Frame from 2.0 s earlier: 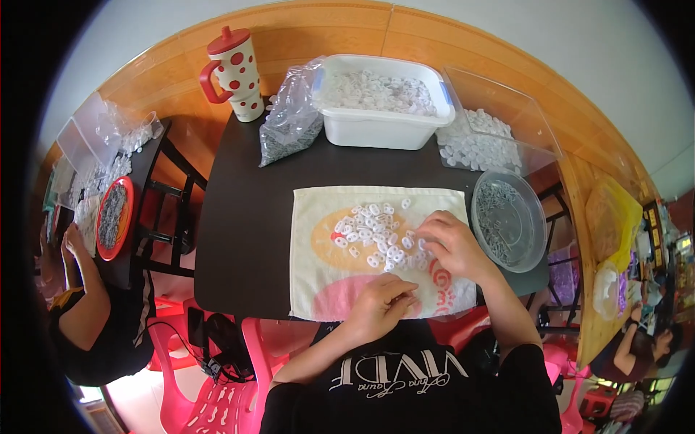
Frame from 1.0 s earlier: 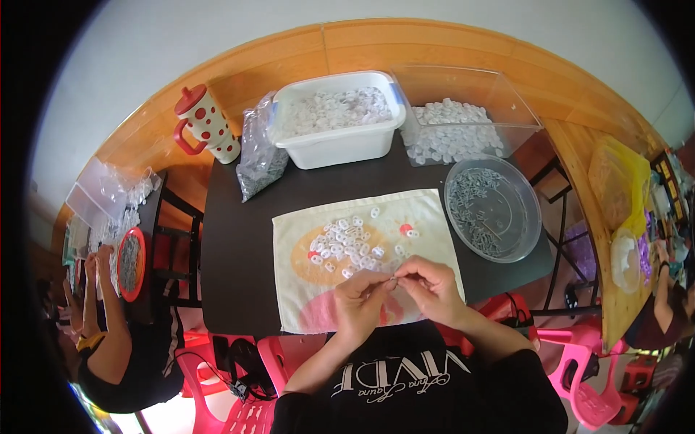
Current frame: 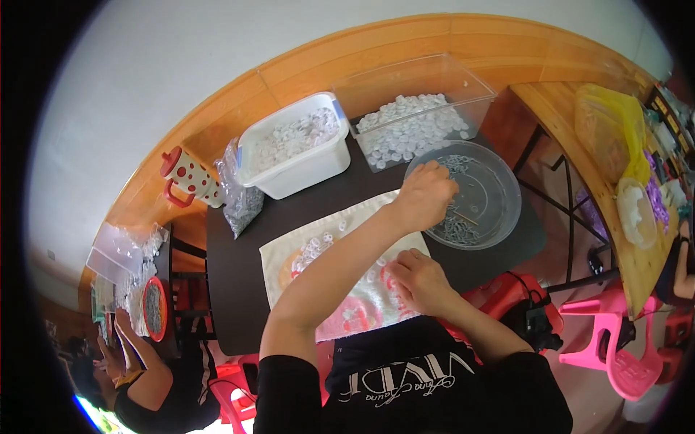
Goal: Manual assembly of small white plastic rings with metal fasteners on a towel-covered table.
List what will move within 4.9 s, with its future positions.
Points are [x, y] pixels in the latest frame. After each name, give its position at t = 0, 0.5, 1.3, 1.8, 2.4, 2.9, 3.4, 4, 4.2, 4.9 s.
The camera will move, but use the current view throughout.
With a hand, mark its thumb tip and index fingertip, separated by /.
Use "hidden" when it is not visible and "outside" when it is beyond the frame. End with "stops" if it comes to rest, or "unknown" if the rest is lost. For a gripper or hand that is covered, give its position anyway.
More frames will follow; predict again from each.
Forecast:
small white plastic base piece: hidden hidden hidden [379, 276] [366, 283] [367, 282] [372, 284] [399, 261] [399, 266] [372, 279]
left hand: [446, 202]/[450, 195] [441, 202]/[443, 200] [403, 239]/[405, 238] [366, 281]/[369, 275] [361, 286]/[361, 280] [366, 288]/[365, 281] [368, 292]/[364, 286] [367, 259]/[374, 245] [364, 255]/[370, 242] [356, 270]/[357, 259]
right hand: [400, 282]/[394, 271] [397, 282]/[391, 273] [397, 281]/[392, 274] [386, 278]/[380, 269] [374, 283]/[369, 276] [372, 282]/[369, 278] [378, 288]/[375, 283] [404, 266]/[399, 261] [403, 266]/[398, 261] [378, 279]/[379, 270]

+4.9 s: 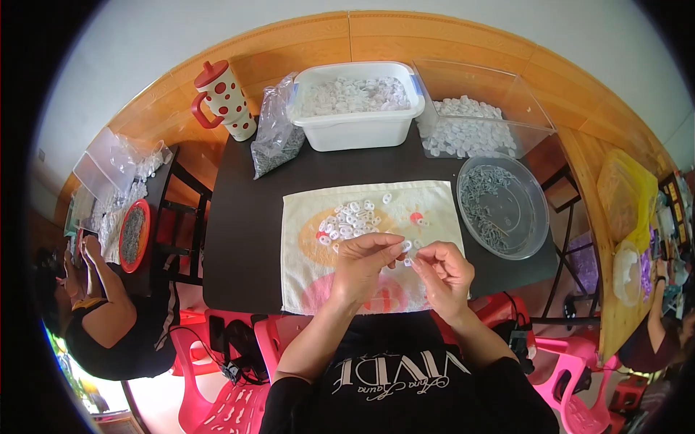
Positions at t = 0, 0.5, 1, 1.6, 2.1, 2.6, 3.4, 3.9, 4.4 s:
small white plastic base piece: [409, 261] [407, 264] [409, 267] [396, 276] [392, 278] [396, 275] stops
white oval plastic ring: [406, 246] [408, 252] [404, 259] [395, 272] [392, 276] [395, 267] [400, 274] stops
left hand: [395, 248]/[399, 237] [399, 256]/[402, 245] [402, 268]/[403, 253] [386, 281]/[395, 262] [383, 284]/[392, 271] [386, 284]/[394, 261] [395, 285]/[399, 261] [392, 283]/[399, 266] [397, 291]/[403, 268]
right hand: [415, 263]/[420, 253] [414, 263]/[420, 253] [416, 263]/[418, 257] [413, 280]/[405, 274] [412, 284]/[401, 278] [409, 279]/[404, 273] stops

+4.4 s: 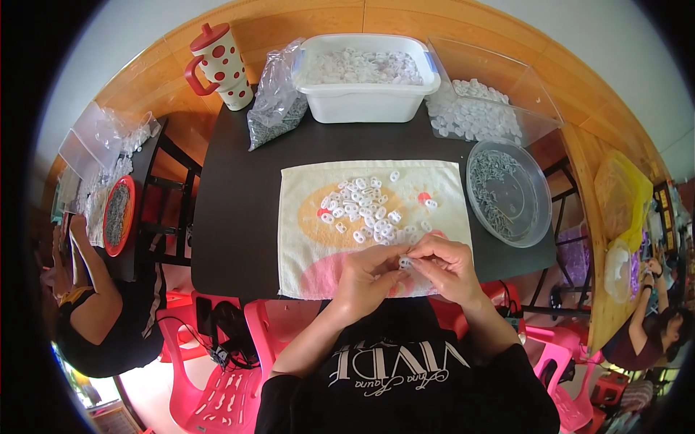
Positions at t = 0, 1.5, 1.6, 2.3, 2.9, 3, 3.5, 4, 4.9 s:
left hand: [402, 273]/[410, 250] [391, 266]/[398, 257] [390, 268]/[397, 260] [385, 284]/[395, 273] [370, 277]/[374, 259] [348, 264]/[341, 240] [334, 252]/[316, 223] [328, 256]/[316, 231] [379, 236]/[385, 222]
right hand: [413, 260]/[411, 257] [420, 264]/[410, 260] [418, 269]/[409, 264] [409, 288]/[411, 282] [465, 159]/[456, 148] [445, 205]/[430, 188] [396, 214]/[378, 199] [413, 208]/[407, 202] [395, 247]/[398, 241]

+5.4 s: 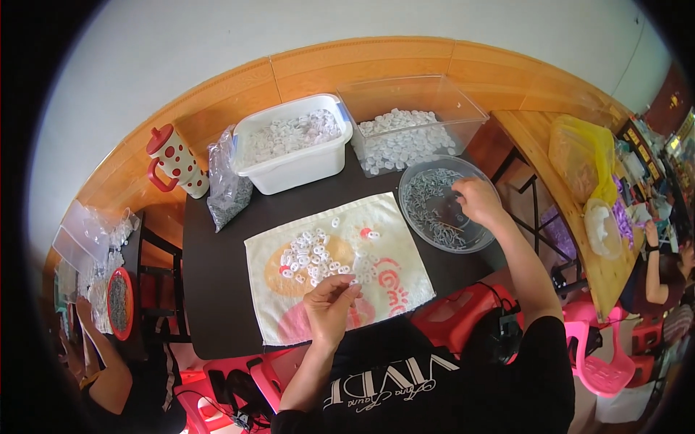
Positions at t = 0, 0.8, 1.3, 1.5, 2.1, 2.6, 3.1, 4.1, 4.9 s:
white oval plastic ring: [374, 235] [374, 235] [374, 235] [374, 235] [374, 235] [380, 237] [364, 272] [357, 281] hidden
left hand: [353, 288]/[352, 275] [356, 293]/[353, 276] [358, 295]/[355, 278] [358, 295]/[354, 278] [356, 296]/[350, 277] [355, 294]/[348, 273] [354, 296]/[349, 273] [354, 292]/[348, 273] [346, 302]/[351, 285]
right hand: [463, 197]/[458, 191] [365, 279]/[362, 279] [362, 287]/[363, 283] [364, 288]/[363, 284] [386, 232]/[378, 226] [387, 239]/[381, 234] [367, 270]/[360, 267] [363, 285]/[354, 279] [378, 303]/[365, 296]

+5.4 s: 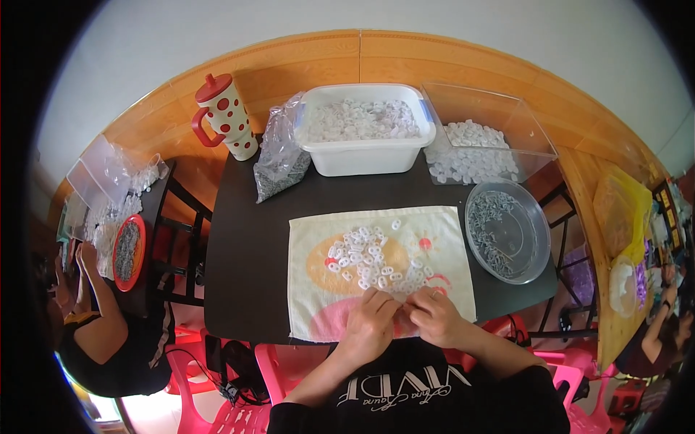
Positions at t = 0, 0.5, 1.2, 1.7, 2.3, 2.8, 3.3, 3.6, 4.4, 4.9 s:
small white plastic base piece: hidden hidden hidden hidden hidden hidden [396, 289] [390, 294] [418, 306] [418, 304]
left hand: [387, 316]/[399, 306] [392, 321]/[395, 311] [398, 309]/[400, 298] [402, 312]/[404, 301] [400, 312]/[403, 301] [401, 311]/[402, 300] [397, 295]/[394, 282] [389, 296]/[390, 289] [409, 308]/[414, 300] [410, 307]/[414, 297]
right hand: [413, 319]/[409, 313] [413, 322]/[406, 309] [471, 201]/[471, 204] [413, 224]/[404, 217] [395, 235]/[395, 232] [402, 243]/[402, 242] [402, 288]/[402, 291] [464, 256]/[462, 254] [494, 234]/[488, 230] [496, 234]/[490, 229]

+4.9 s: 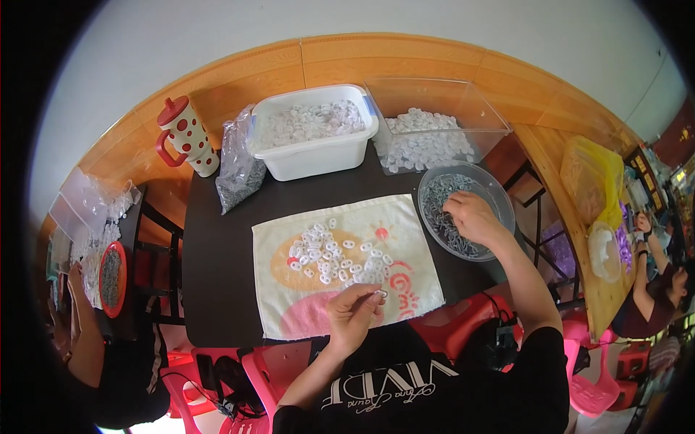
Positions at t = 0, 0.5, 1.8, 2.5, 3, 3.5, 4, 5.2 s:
right hand: [456, 216]/[449, 211] [448, 220]/[444, 216] [384, 287]/[387, 285] [389, 284]/[380, 275] [383, 285]/[376, 283] [386, 252]/[384, 245] [408, 255]/[403, 246] [387, 274]/[382, 269]

